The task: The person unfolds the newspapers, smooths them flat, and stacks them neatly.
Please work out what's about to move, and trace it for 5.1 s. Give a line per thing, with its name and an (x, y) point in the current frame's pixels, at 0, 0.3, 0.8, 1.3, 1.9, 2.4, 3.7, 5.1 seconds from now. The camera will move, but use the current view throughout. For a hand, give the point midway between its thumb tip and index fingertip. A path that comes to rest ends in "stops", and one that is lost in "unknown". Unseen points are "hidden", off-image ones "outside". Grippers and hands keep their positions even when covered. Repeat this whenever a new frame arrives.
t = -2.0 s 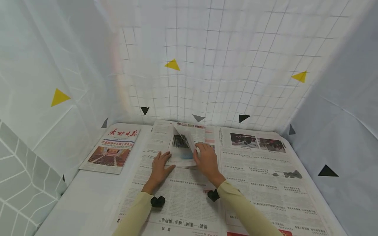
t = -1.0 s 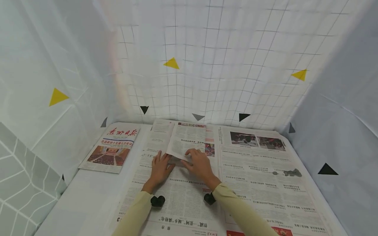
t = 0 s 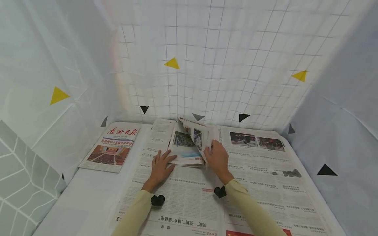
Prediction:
newspaper with cityscape photos: (191, 143) (192, 143) (192, 143) (198, 141) (206, 141) (207, 140) (204, 142) (209, 145)
right hand: (212, 147) (218, 146) (222, 148) (228, 150) (236, 156) (239, 157) (241, 151) (255, 131)

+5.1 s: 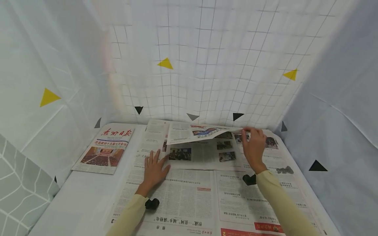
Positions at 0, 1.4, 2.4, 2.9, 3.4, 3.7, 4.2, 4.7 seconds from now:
newspaper with cityscape photos: (203, 144) (204, 149) (204, 149) (204, 150) (204, 152) (204, 152) (204, 151) (205, 149)
left hand: (172, 161) (171, 173) (180, 170) (179, 173) (178, 177) (177, 178) stops
right hand: (248, 130) (250, 110) (247, 110) (244, 113) (238, 121) (240, 120) (242, 121) (242, 129)

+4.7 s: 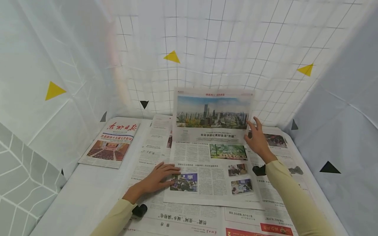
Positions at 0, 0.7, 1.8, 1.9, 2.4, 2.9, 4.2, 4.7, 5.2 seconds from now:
left hand: (182, 178) (183, 186) (181, 188) (179, 184) (172, 162) (181, 154) (192, 160) (194, 161) (190, 160)
right hand: (251, 127) (238, 141) (226, 154) (226, 154) (226, 155) (225, 155) (202, 162) (199, 160) (200, 159)

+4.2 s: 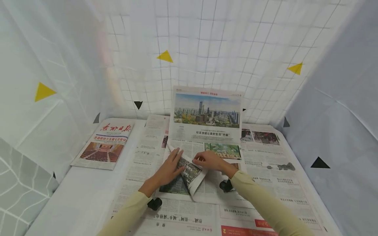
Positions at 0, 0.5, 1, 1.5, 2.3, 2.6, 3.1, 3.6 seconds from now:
newspaper with cityscape photos: (204, 144) (205, 145) (204, 144) (206, 146) (204, 148) (203, 149) (204, 150) (207, 154)
left hand: (187, 159) (189, 160) (185, 160) (180, 161) (176, 162) (174, 162) (169, 163) (164, 163)
right hand: (197, 161) (194, 159) (195, 158) (205, 155) (230, 155) (238, 159) (252, 163) (267, 167)

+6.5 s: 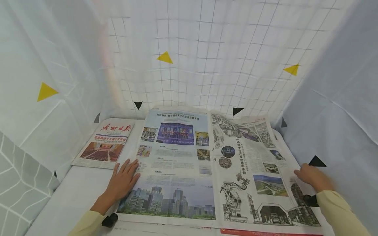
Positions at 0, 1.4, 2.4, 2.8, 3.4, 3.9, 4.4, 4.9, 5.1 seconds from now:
folded newspaper with red masthead: (105, 144) (105, 144) (105, 144) (105, 143) (106, 144) (118, 143) (131, 144) (151, 142) (156, 144)
left hand: (143, 169) (139, 172) (119, 161) (116, 161) (115, 161) (131, 154) (147, 154) (165, 157) (172, 157)
right hand: (304, 173) (264, 166) unknown

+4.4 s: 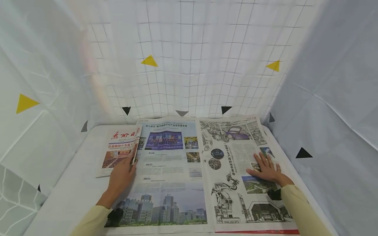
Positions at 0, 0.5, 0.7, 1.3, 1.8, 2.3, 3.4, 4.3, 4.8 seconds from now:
folded newspaper with red masthead: (120, 150) (141, 147) (146, 148) (158, 149) (167, 149) (169, 148) (176, 144) stops
left hand: (138, 158) (156, 161) (163, 160) (178, 161) (189, 163) (182, 164) (166, 159) stops

